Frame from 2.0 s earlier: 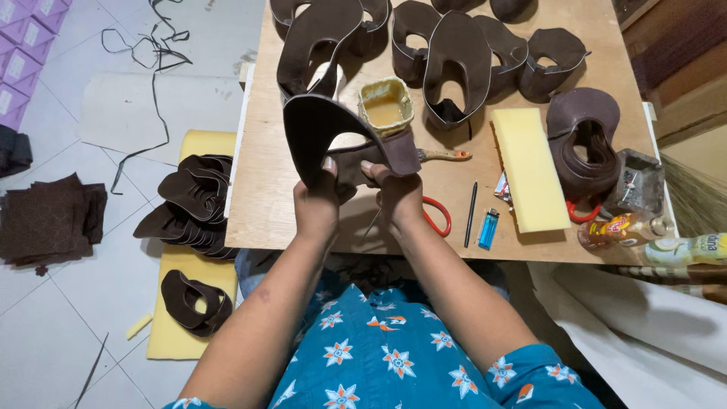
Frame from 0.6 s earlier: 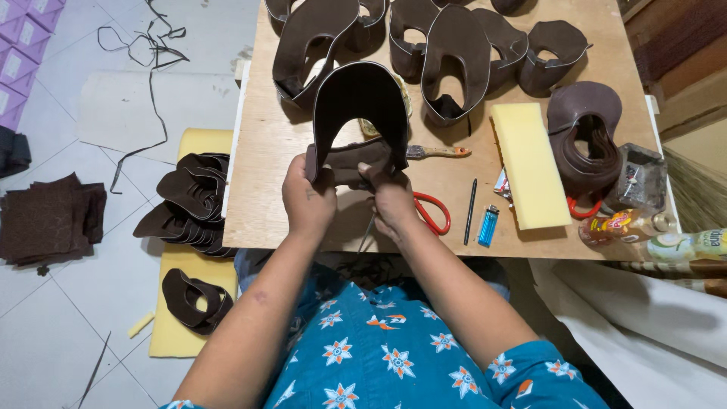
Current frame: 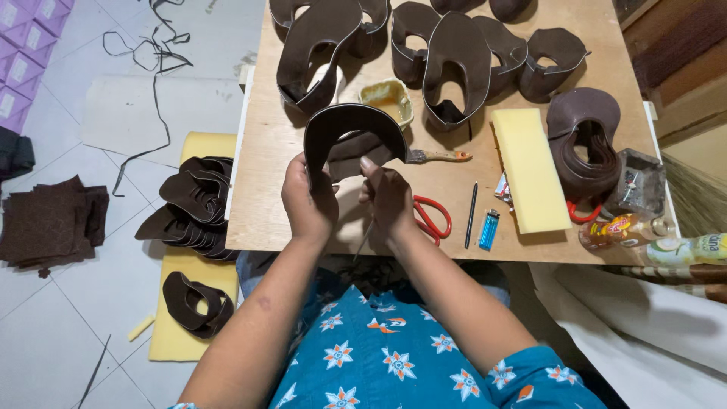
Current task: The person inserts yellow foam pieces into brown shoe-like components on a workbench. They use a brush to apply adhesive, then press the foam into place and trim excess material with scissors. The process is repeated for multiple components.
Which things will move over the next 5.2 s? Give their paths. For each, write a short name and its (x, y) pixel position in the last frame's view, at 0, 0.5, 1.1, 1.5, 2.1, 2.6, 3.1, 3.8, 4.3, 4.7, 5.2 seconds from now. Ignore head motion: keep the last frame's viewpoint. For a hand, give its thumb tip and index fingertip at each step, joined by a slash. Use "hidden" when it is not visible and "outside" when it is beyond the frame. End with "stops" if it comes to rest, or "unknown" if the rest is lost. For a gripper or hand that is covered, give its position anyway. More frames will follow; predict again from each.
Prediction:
brown leather shoe upper: (352, 145) (360, 141) (359, 137) (347, 132) (313, 118) (360, 217) (363, 237) (366, 238) (367, 238) stops
left hand: (319, 153)/(320, 151) (328, 169)/(327, 159) (328, 165)/(330, 162) (328, 171)/(328, 167) (312, 158)/(318, 159) (297, 165)/(312, 166) (349, 188)/(346, 173) (361, 188)/(355, 181) (360, 187)/(356, 185) (353, 188)/(358, 178) (369, 198)/(367, 184)
right hand: (358, 157)/(362, 179) (333, 183)/(333, 170) (350, 193)/(334, 170) (351, 194)/(340, 172) (341, 185)/(349, 175) (380, 154)/(376, 144) (383, 157)/(383, 150) (362, 190)/(361, 178) (359, 197)/(354, 186) (356, 192)/(352, 178) (376, 200)/(362, 179)

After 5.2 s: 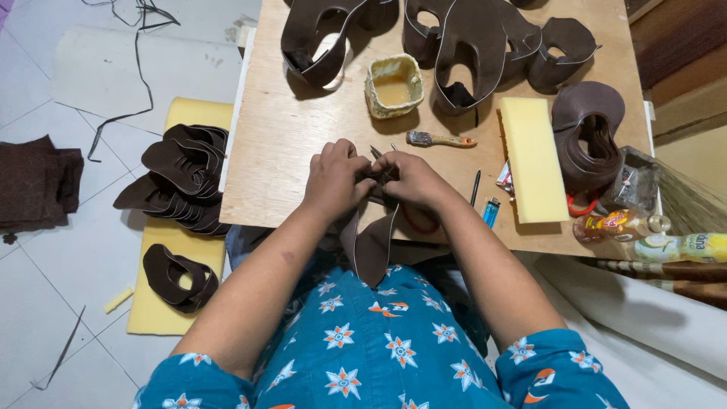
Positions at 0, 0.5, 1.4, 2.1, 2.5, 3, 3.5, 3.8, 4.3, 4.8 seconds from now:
left hand: (371, 183)/(371, 169) (376, 192)/(374, 175) (371, 174)/(365, 170) (374, 182)/(365, 172) (374, 182)/(369, 174) (371, 188)/(368, 170) (371, 180)/(368, 174) (366, 180)/(360, 167) (359, 170)/(352, 152) (355, 169)/(353, 160)
right hand: (378, 185)/(364, 163) (379, 187)/(367, 170) (366, 181)/(370, 173) (370, 186)/(371, 171) (367, 178)/(367, 164) (368, 182)/(367, 167) (368, 183)/(372, 159) (365, 176)/(370, 165) (363, 178)/(362, 161) (359, 172)/(358, 158)

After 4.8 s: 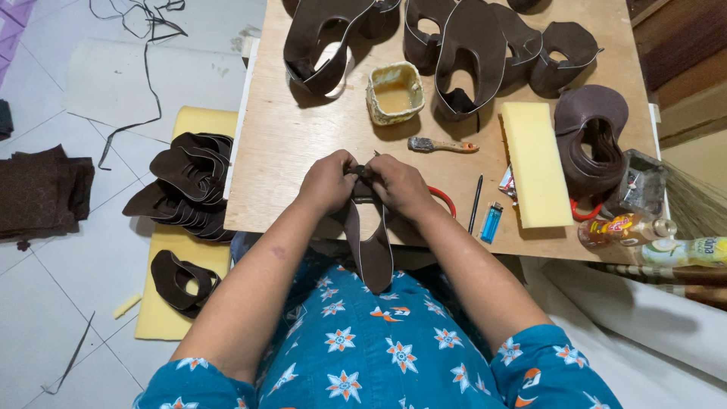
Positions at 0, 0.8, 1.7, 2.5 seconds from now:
brown leather shoe upper: (367, 225) (370, 222) (369, 227) (302, 180)
left hand: (358, 173)/(356, 164) (347, 164)/(352, 153) (357, 179)/(360, 164) (369, 153)/(359, 140)

